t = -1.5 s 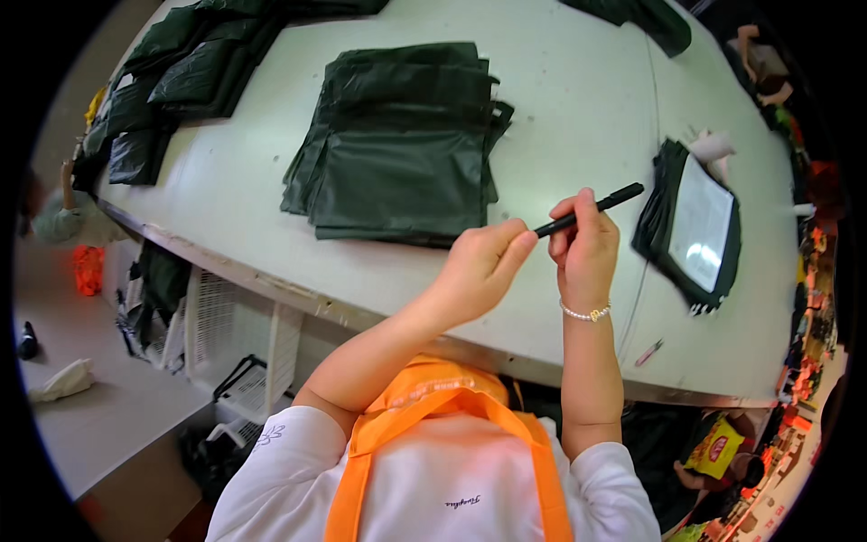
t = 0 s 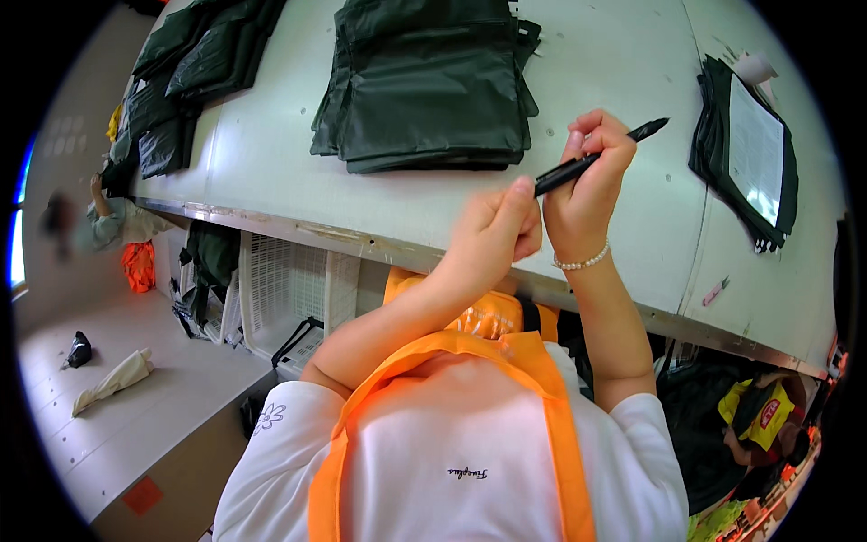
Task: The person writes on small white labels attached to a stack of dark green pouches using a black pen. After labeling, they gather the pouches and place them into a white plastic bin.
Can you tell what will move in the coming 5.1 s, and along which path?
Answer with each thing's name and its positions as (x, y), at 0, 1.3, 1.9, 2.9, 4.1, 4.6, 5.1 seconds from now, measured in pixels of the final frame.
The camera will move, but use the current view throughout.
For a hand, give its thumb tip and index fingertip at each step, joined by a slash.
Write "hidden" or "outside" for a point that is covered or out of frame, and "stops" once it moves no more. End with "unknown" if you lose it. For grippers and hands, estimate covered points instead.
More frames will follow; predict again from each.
black pen: (596, 159) (520, 83) (518, 88) (664, 147) (508, 102) (456, 142) (691, 158)
dark green zippered pouch: (431, 98) (387, 143) (388, 141) (616, 137) (572, 88) (572, 88) hidden
dark green zippered pouch: hidden (432, 67) (432, 67) (398, 153) (386, 167) (383, 157) (613, 142)
dark green zippered pouch: hidden hidden hidden (421, 61) (421, 61) (421, 61) (428, 94)
left hand: (524, 172)/(513, 236) (463, 110)/(464, 87) (462, 113)/(464, 89) (475, 123)/(464, 82) (459, 115)/(459, 96) (435, 98)/(436, 78) (502, 67)/(485, 29)
right hand: (572, 133)/(585, 140) (481, 82)/(489, 87) (479, 86)/(488, 90) (672, 131)/(682, 120) (471, 95)/(477, 97) (453, 131)/(457, 113) (691, 138)/(701, 140)

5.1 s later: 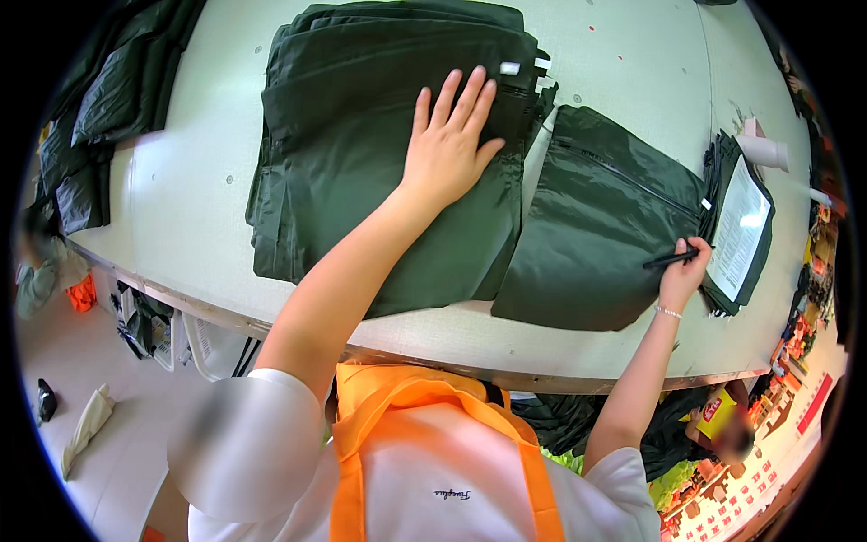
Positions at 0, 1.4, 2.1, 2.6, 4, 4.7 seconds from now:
black pen: (675, 257) (502, 188) (454, 259) (647, 239) (496, 193) (549, 266)
dark green zippered pouch: (396, 169) (340, 256) (381, 231) (600, 216) (592, 205) (592, 205)
dark green zippered pouch: hidden (400, 104) (400, 104) (370, 200) hidden (477, 216)
left hand: (500, 142)/(489, 85) (437, 199)/(437, 166) (411, 170)/(414, 142) (473, 171)/(473, 115) unknown
right hand: (682, 238)/(690, 240) (451, 170)/(457, 169) (462, 255)/(458, 233) (661, 232)/(668, 231) (450, 171)/(458, 174) (573, 244)/(579, 230)

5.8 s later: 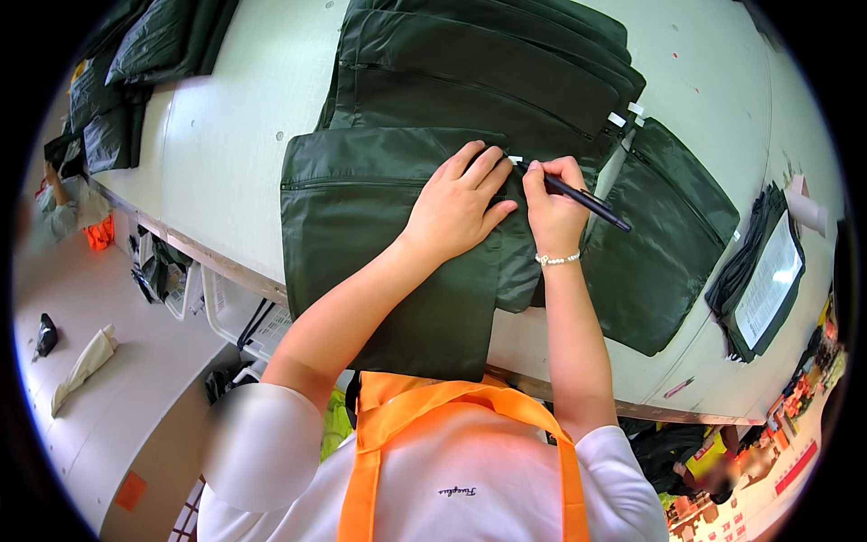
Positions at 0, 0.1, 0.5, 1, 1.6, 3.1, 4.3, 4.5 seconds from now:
black pen: (574, 194) (571, 195) (571, 198) (507, 256) (708, 290) (552, 187) (707, 279) (665, 253)
dark green zippered pouch: (390, 247) (389, 246) (389, 244) (390, 240) (654, 247) (651, 231) hidden hidden
dark green zippered pouch: (477, 108) (477, 108) (477, 108) (477, 108) (453, 176) hidden (648, 240) (659, 242)
dark green zippered pouch: hidden hidden hidden hidden hidden (403, 111) (391, 229) (394, 236)
left hand: (508, 204)/(507, 164) (507, 204)/(506, 164) (506, 202)/(506, 162) (488, 185)/(490, 149) (578, 155)/(593, 109) unknown
right hand: (530, 160)/(539, 173) (528, 160)/(538, 173) (526, 162)/(535, 173) (516, 207)/(522, 190) (716, 279)/(723, 277) (508, 160)/(516, 162) (723, 262)/(730, 258) (650, 196)/(652, 175)

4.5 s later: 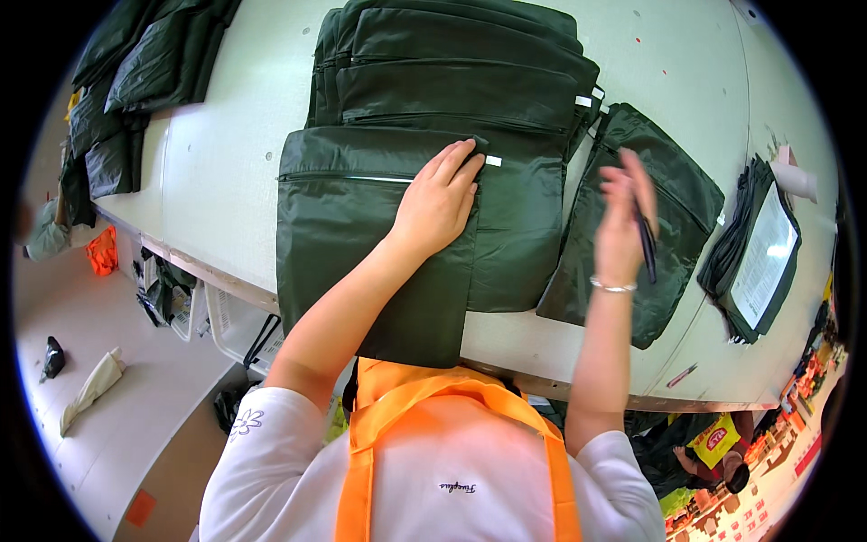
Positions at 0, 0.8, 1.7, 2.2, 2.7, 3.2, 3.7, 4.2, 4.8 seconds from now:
black pen: (645, 237) (548, 196) (512, 280) (666, 263) (546, 185) (542, 191) (543, 190) (541, 192) (502, 271)
dark green zippered pouch: (379, 241) (380, 239) (439, 234) (630, 233) (639, 232) stops
dark green zippered pouch: (508, 183) (508, 183) (508, 183) (414, 228) (378, 254) (375, 254) (376, 252) (376, 251) (432, 244)
left hand: (471, 186)/(483, 158) (475, 189)/(491, 164) (475, 155)/(495, 129) (513, 203)/(516, 151) (482, 200)/(479, 164) (481, 196)/(481, 164) (479, 196)/(480, 165) (478, 196)/(476, 164) (476, 171)/(487, 140)
right hand: (624, 181)/(624, 161) (510, 166)/(519, 172) (534, 238)/(537, 227) (676, 230)/(685, 219) (501, 162)/(508, 164) (499, 165)/(508, 171) (500, 165)/(509, 171) (499, 167)/(506, 173) (528, 237)/(535, 224)

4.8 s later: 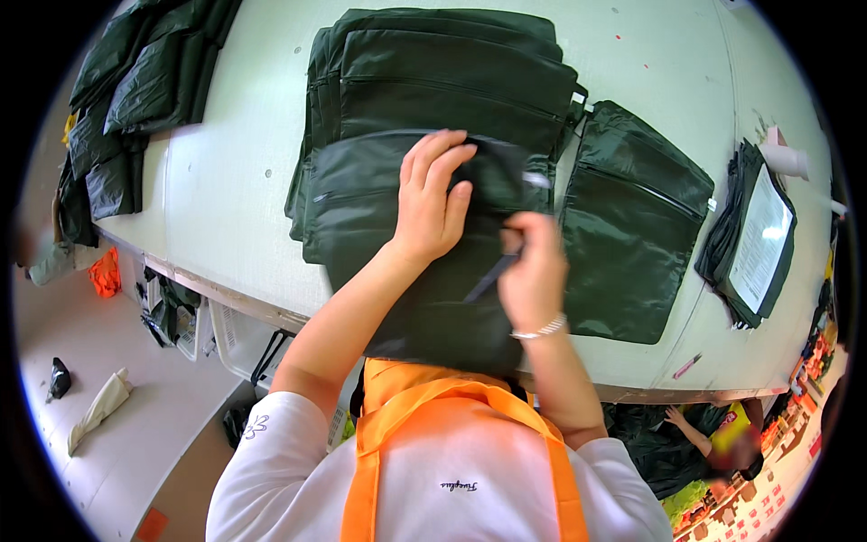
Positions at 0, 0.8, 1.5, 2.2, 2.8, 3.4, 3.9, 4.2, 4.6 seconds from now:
black pen: (496, 272) (554, 198) (523, 191) (466, 252) (709, 259) (533, 175) (519, 182) (519, 185) (519, 192)
dark green zippered pouch: (427, 251) (631, 220) (631, 220) (631, 220) hidden hidden hidden hidden hidden
dark green zippered pouch: (454, 108) (368, 261) (370, 260) (368, 258) (635, 224) stops
dark green zippered pouch: hidden (434, 119) (434, 119) (434, 119) (429, 163) (370, 254) (369, 245) stops
left hand: (463, 177)/(471, 146) (459, 200)/(456, 169) (456, 197)/(463, 172) (441, 187)/(436, 166) (531, 143)/(531, 95) (459, 197)/(458, 166) (460, 195)/(458, 167) (458, 198)/(457, 168) (450, 195)/(450, 160)
right hand: (519, 237)/(525, 223) (519, 173)/(518, 166) (483, 169)/(491, 175) (462, 217)/(463, 194) (715, 237)/(726, 229) (481, 162)/(487, 159) (476, 162)/(482, 164) (473, 167)/(481, 170) (495, 186)/(492, 170)

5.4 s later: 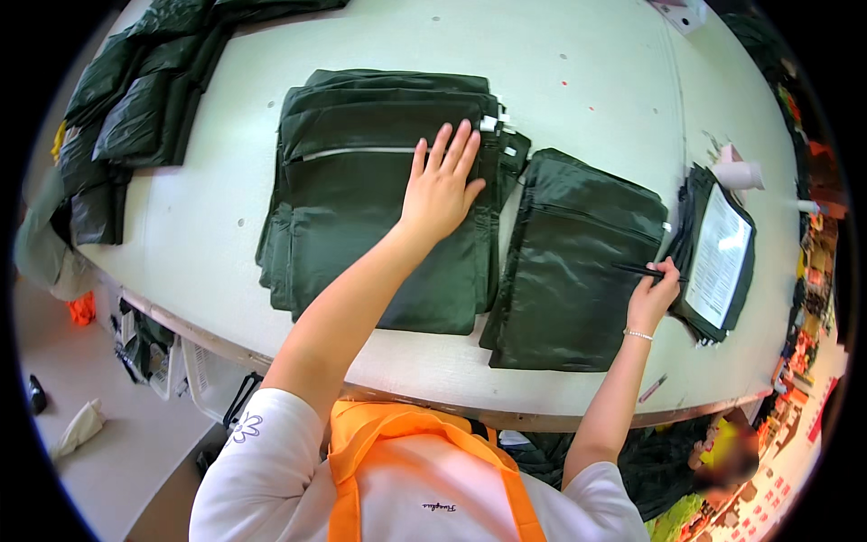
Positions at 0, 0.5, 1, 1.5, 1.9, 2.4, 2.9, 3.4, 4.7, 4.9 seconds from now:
black pen: (643, 271) (491, 237) (479, 238) (478, 241) (429, 291) (666, 297) (516, 256) (483, 239) (660, 301) (645, 297)
dark green zippered pouch: (383, 217) (339, 308) (338, 308) (338, 306) (338, 306) (594, 268) (584, 260) (584, 260) hidden hidden
dark green zippered pouch: hidden (389, 175) (389, 175) (389, 175) (389, 175) (386, 211) (344, 303) (345, 302) (586, 272) (583, 268)
dark green zippered pouch: hidden hidden hidden hidden hidden hidden (400, 179) (400, 179) (392, 213) (381, 235)
left hand: (481, 186)/(475, 138) (424, 259)/(421, 227) (424, 253)/(422, 225) (423, 252)/(422, 224) (395, 237)/(397, 217) (474, 181)/(468, 136) (427, 262)/(420, 223) (427, 250)/(427, 223) (490, 177)/(488, 129) (469, 214)/(465, 167)
right hand: (652, 265)/(659, 268) (456, 222)/(457, 216) (441, 221)/(447, 224) (439, 224)/(446, 228) (417, 278)/(425, 259) (662, 277)/(672, 277) (490, 233)/(490, 225) (447, 218)/(456, 228) (662, 283)/(671, 278) (656, 272)/(666, 261)

